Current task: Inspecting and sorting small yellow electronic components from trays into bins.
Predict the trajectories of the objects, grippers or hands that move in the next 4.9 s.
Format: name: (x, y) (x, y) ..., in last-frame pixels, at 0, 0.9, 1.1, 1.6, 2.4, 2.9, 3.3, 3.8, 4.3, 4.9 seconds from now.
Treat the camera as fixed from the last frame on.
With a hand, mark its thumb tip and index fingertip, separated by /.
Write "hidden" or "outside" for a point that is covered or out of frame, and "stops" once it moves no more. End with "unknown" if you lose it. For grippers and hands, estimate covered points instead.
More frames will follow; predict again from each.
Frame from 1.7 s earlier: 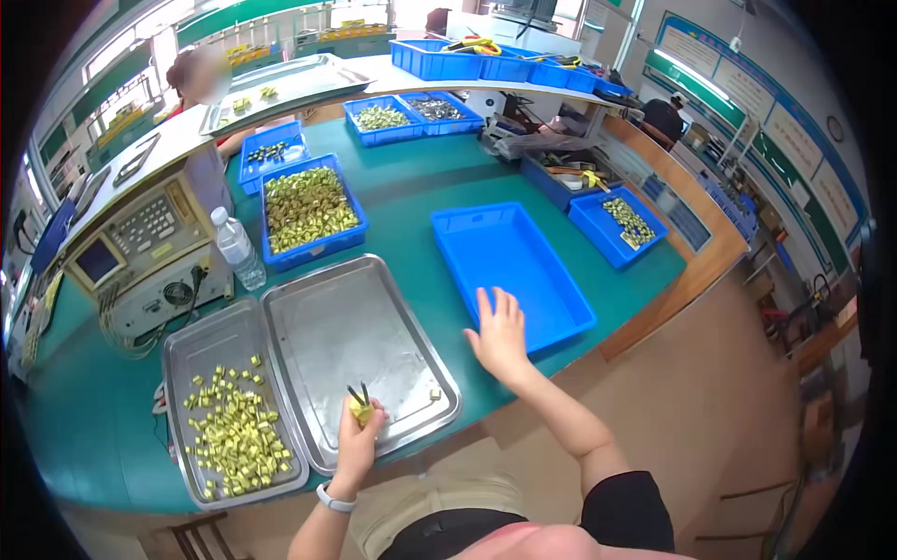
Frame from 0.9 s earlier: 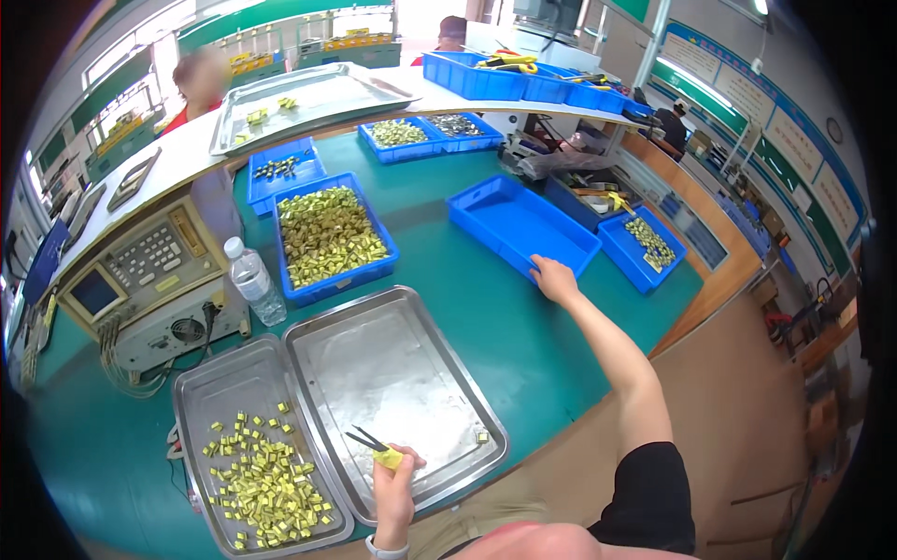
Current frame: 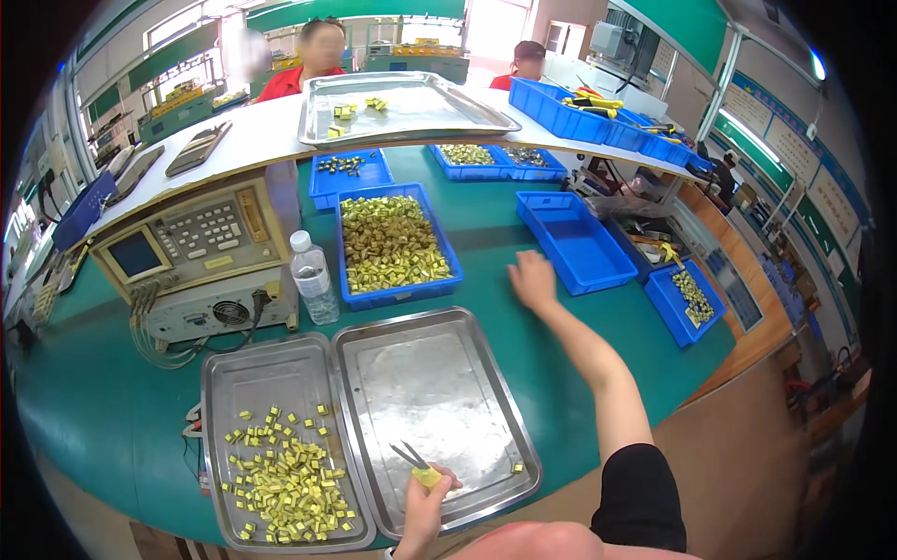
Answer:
right hand: (509, 268)/(518, 256) (453, 271)/(435, 249) (452, 270)/(431, 251) (454, 271)/(427, 247) (451, 273)/(427, 249) (456, 275)/(428, 249) (451, 274)/(426, 250) (448, 271)/(436, 238) (450, 266)/(454, 253) (451, 266)/(454, 254)

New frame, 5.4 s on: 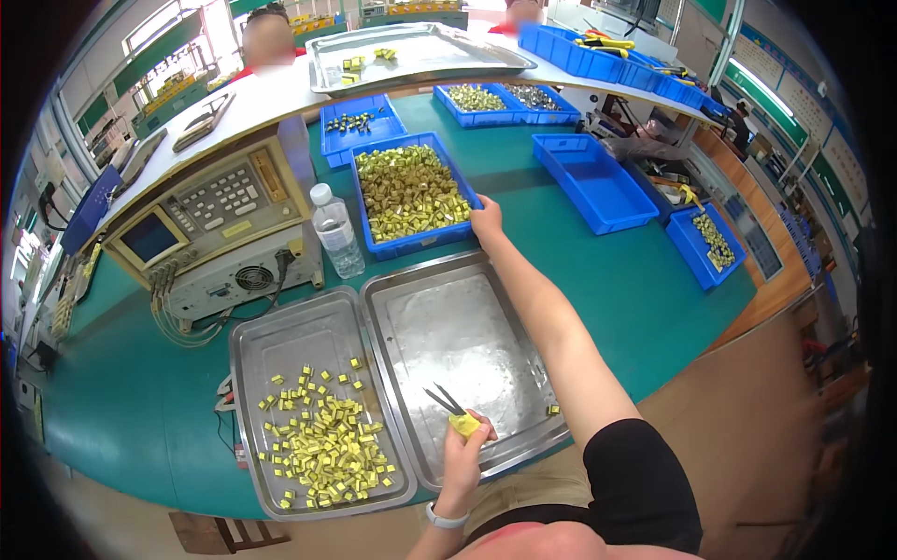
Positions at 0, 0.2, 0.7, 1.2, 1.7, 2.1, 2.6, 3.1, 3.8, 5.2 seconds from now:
large blue bin of yellow components: (412, 192) (413, 192) (426, 191) (480, 197) (482, 195) (485, 193) (510, 218) (561, 266) (605, 333) (587, 312)
yellow-handled snips: (458, 416) (455, 417) (449, 423) (457, 425) (480, 437) (492, 428) (487, 423) (472, 429) (448, 418) (354, 374)
left hand: (486, 427)/(481, 419) (484, 428)/(478, 421) (477, 435)/(473, 426) (484, 438)/(479, 429) (504, 446)/(497, 438) (508, 438)/(500, 433) (506, 431)/(497, 426) (492, 436)/(484, 432) (464, 430)/(451, 421) (552, 311)/(543, 308)
right hand: (475, 212)/(472, 195) (479, 204)/(475, 187) (503, 201)/(491, 182) (558, 202)/(548, 185) (526, 229)/(549, 225) (519, 225)/(549, 218) (555, 257)/(580, 247) (612, 318)/(628, 287) (641, 403)/(662, 377) (637, 282)/(631, 285)

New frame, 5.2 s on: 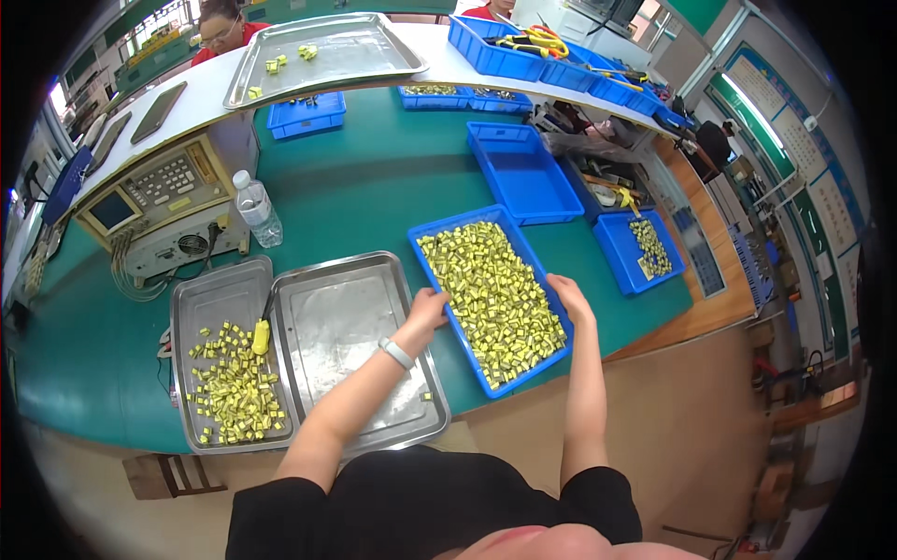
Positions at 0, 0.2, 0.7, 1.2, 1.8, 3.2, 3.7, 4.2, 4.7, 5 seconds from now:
large blue bin of yellow components: (491, 298) (490, 297) (502, 318) (430, 305) (356, 334) (376, 286) (367, 286) stops
left hand: (450, 293)/(444, 290) (451, 294)/(448, 293) (454, 291)/(452, 290) (370, 275)/(371, 272) (300, 316)/(304, 320) (323, 265)/(321, 268) (335, 286)/(315, 262) (365, 332)/(353, 277) (366, 336)/(360, 287) (367, 342)/(363, 309)
right hand: (549, 275)/(547, 278) (541, 268)/(543, 276) (563, 301)/(554, 308) (498, 300)/(492, 307) (417, 321)/(417, 326) (429, 269)/(433, 278) (375, 292)/(375, 253) (371, 314)/(375, 280) (392, 349)/(380, 316) (403, 327)/(381, 312)

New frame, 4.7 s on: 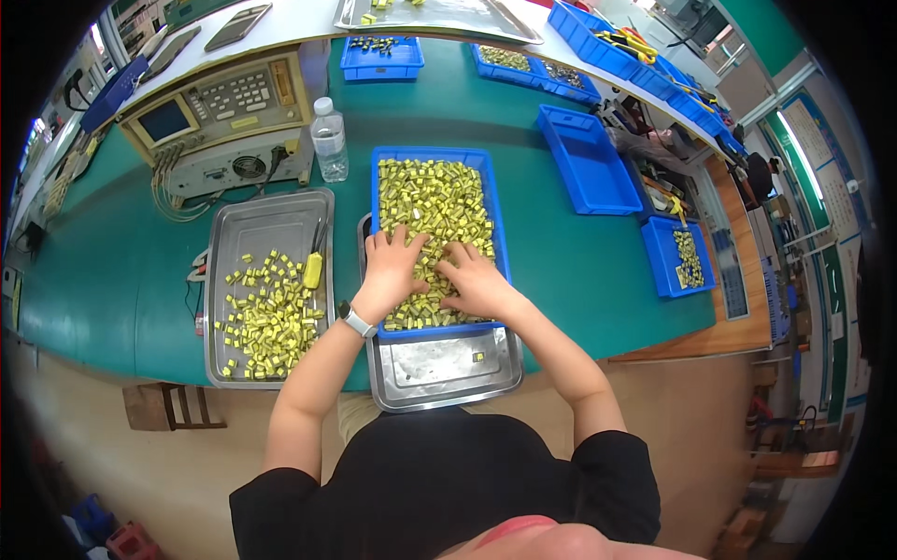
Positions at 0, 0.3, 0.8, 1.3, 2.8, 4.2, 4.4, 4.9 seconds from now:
large blue bin of yellow components: (437, 241) (437, 241) (437, 241) (437, 241) (436, 239) (426, 201) (422, 193) (412, 188)
left hand: (421, 287)/(426, 238) (422, 293)/(426, 260) (421, 295)/(427, 266) (431, 289)/(424, 264) (391, 253)/(375, 235) (372, 247)/(360, 208) (366, 246)/(357, 212) (359, 241)/(348, 213)
right hand: (446, 304)/(440, 270) (460, 284)/(442, 266) (455, 295)/(442, 269) (466, 272)/(461, 260) (499, 246)/(502, 229) (499, 241)/(502, 191) (496, 239)/(497, 188) (488, 228)/(488, 178)

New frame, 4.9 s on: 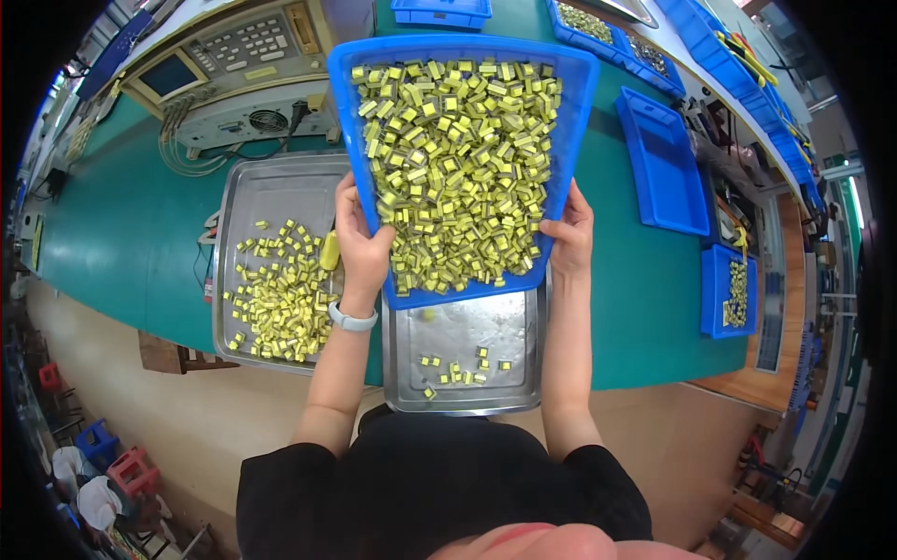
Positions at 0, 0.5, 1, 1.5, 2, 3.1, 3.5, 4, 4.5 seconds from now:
large blue bin of yellow components: (460, 171) (468, 164) (488, 164) (489, 167) (483, 160) (474, 156) (478, 163) (482, 168) (485, 169)
left hand: (387, 225)/(376, 192) (394, 220)/(384, 182) (413, 214)/(405, 191) (419, 213)/(414, 189) (405, 218)/(401, 196) (400, 220)/(392, 197) (398, 225)/(393, 195) (399, 215)/(396, 187) (401, 218)/(397, 187)
right hand: (543, 230)/(554, 168) (551, 220)/(561, 162) (565, 219)/(576, 163) (569, 214)/(580, 163) (566, 189)/(569, 149) (575, 165)/(561, 189) (578, 176)/(567, 201) (581, 172)/(567, 194) (585, 179)/(569, 198)

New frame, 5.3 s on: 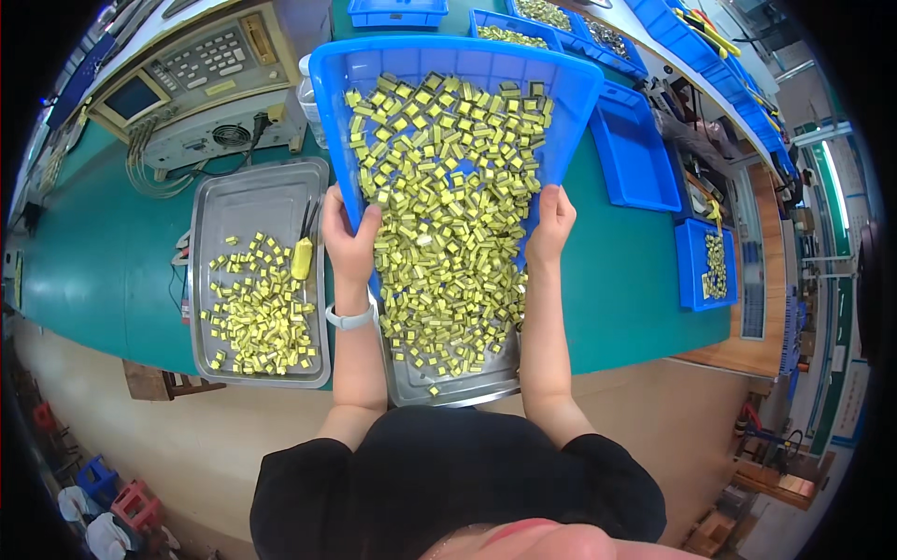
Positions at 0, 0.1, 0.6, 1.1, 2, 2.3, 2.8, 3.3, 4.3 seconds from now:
large blue bin of yellow components: (451, 165) (452, 167) (465, 160) (466, 141) (472, 145) (472, 136) (472, 134) (475, 134) (480, 196)
left hand: (376, 208)/(363, 198) (375, 211)/(363, 199) (377, 225)/(367, 199) (379, 207)/(369, 186) (379, 272)/(369, 239) (355, 290)/(357, 264) (363, 318)/(361, 295) (370, 319)/(361, 294) (405, 268)/(369, 236)
right hand: (552, 183)/(535, 197) (554, 190)/(534, 197) (570, 199)/(552, 187) (568, 186)/(545, 193) (548, 185)/(544, 164) (546, 184)/(542, 164) (549, 186)/(542, 165) (554, 185)/(540, 186) (547, 218)/(558, 206)

